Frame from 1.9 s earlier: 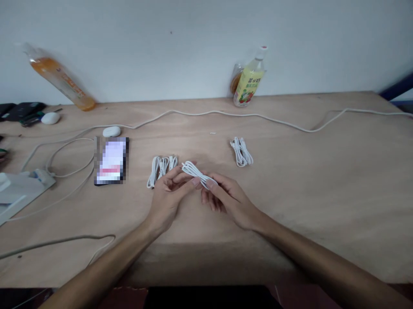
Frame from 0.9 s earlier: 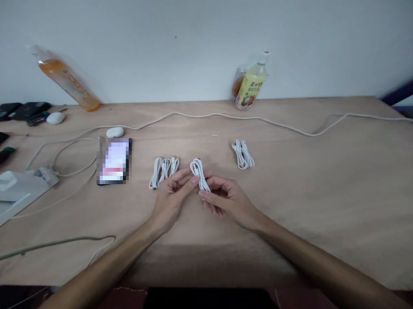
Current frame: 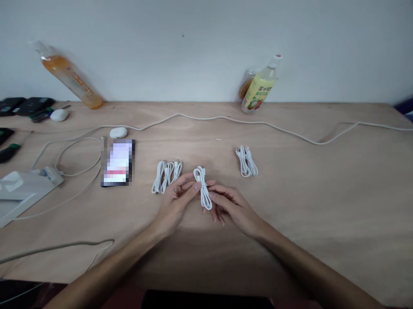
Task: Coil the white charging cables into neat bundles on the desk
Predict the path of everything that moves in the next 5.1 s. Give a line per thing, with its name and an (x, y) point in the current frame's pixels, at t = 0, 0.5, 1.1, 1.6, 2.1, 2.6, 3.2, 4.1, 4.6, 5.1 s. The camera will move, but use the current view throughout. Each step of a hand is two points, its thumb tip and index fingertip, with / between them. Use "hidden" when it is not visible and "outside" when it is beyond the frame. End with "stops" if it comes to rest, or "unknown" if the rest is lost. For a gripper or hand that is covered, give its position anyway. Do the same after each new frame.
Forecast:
coiled white charging cable: (203, 187) (202, 188) (205, 190) (206, 192) (207, 195) (207, 193) (213, 197) (213, 184) stops
left hand: (203, 182)/(205, 173) (208, 186)/(206, 173) (208, 187)/(207, 176) (209, 188)/(208, 180) (211, 191)/(212, 179) (209, 189)/(210, 178) (215, 195)/(217, 180) (206, 186)/(207, 177) stops
right hand: (205, 192)/(202, 204) (204, 193)/(203, 203) (211, 192)/(208, 192) (212, 192)/(207, 196) (215, 191)/(206, 195) (218, 186)/(215, 187) (216, 180)/(215, 190) (210, 188)/(214, 185) stops

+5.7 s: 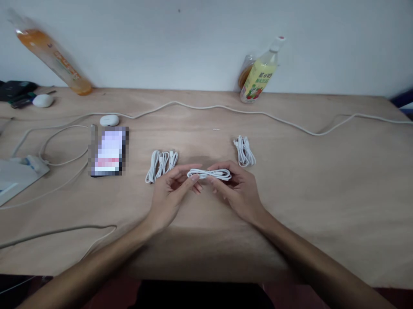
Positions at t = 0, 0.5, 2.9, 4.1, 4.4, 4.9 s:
coiled white charging cable: (209, 174) (206, 175) (208, 182) (207, 184) (205, 181) (208, 180)
left hand: (201, 174)/(202, 169) (201, 172)/(200, 172) (203, 175)/(200, 180) (203, 177)/(201, 182) (203, 176)/(201, 180) (213, 185)/(206, 180)

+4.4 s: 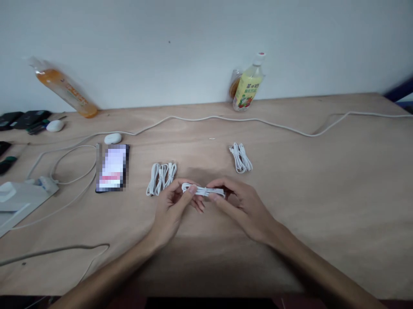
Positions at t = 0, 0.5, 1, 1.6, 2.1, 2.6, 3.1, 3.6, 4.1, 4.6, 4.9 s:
coiled white charging cable: (203, 191) (206, 189) (206, 191) (206, 194) (205, 194) (205, 193) (207, 200) (204, 198) (202, 197) (208, 207) (210, 201)
left hand: (199, 185)/(199, 190) (210, 194)/(204, 189) (209, 198)/(209, 189) (210, 199)/(210, 190) (210, 199)/(209, 191) (211, 199)/(209, 190) (212, 208)/(210, 196) (208, 202)/(204, 191) (203, 192)/(205, 187) (206, 195)/(210, 180) (206, 194)/(207, 186)
right hand: (209, 194)/(205, 195) (210, 193)/(212, 190) (211, 192)/(213, 189) (211, 193)/(214, 192) (211, 194)/(213, 193) (210, 193)/(213, 192) (221, 197)/(218, 195) (216, 199)/(213, 195) (207, 202)/(206, 204) (204, 210)/(203, 212) (204, 206)/(205, 209)

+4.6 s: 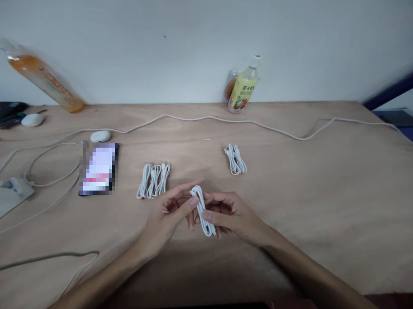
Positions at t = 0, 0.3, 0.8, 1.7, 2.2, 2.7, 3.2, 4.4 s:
coiled white charging cable: (203, 211) (204, 205) (201, 210) (240, 154) (239, 156) (239, 157) (239, 157) (235, 158)
left hand: (200, 199)/(205, 182) (201, 197)/(202, 189) (200, 192)/(204, 188) (199, 195)/(205, 189) (199, 195)/(206, 192) (199, 195)/(206, 193) (199, 196)/(207, 195) (191, 198)/(198, 196)
right hand: (199, 214)/(197, 216) (199, 210)/(200, 212) (199, 207)/(196, 215) (230, 141)/(242, 159) (234, 147)/(238, 158) (236, 146)/(238, 158) (238, 146)/(240, 156) (224, 173)/(224, 180)

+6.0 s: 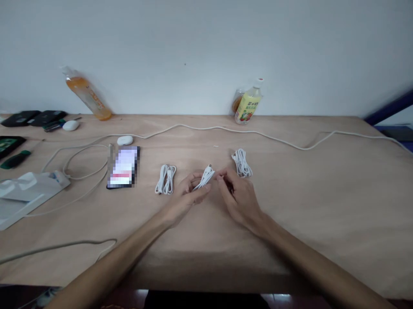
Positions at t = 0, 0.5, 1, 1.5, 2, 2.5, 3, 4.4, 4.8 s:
coiled white charging cable: (205, 179) (203, 184) (206, 184) (207, 185) (207, 185) (205, 184) (201, 183) (199, 184) (196, 179)
left hand: (216, 183)/(211, 180) (209, 181)/(211, 185) (210, 180)/(214, 182) (211, 181)/(213, 184) (213, 186)/(209, 185) (208, 185)/(205, 187) (203, 178)/(204, 176) (204, 178)/(204, 182) (202, 176)/(201, 178)
right hand: (218, 178)/(215, 182) (212, 184)/(209, 182) (212, 187)/(210, 187) (214, 186)/(211, 188) (212, 186)/(211, 190) (211, 187)/(211, 193) (221, 188)/(206, 180) (219, 193)/(200, 190) (214, 188)/(205, 194)

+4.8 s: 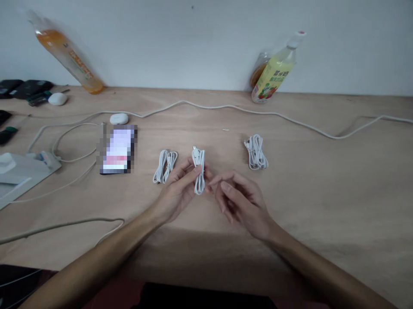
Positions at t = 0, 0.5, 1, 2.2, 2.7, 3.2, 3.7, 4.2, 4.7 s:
coiled white charging cable: (199, 171) (203, 173) (203, 175) (206, 177) (207, 179) (211, 181) stops
left hand: (207, 167)/(206, 169) (219, 178)/(219, 177) (225, 186)/(220, 182) (207, 165)/(223, 175) (214, 172)/(221, 176) (217, 176)/(215, 179) (223, 182)/(216, 183) (221, 181)/(217, 179) (218, 180)/(213, 178)
right hand: (221, 182)/(210, 188) (219, 181)/(227, 189) (216, 182)/(224, 190) (222, 172)/(224, 186) (214, 186)/(209, 182) (214, 186)/(211, 186) (216, 185)/(216, 187) (220, 178)/(222, 184) (215, 180)/(217, 184)

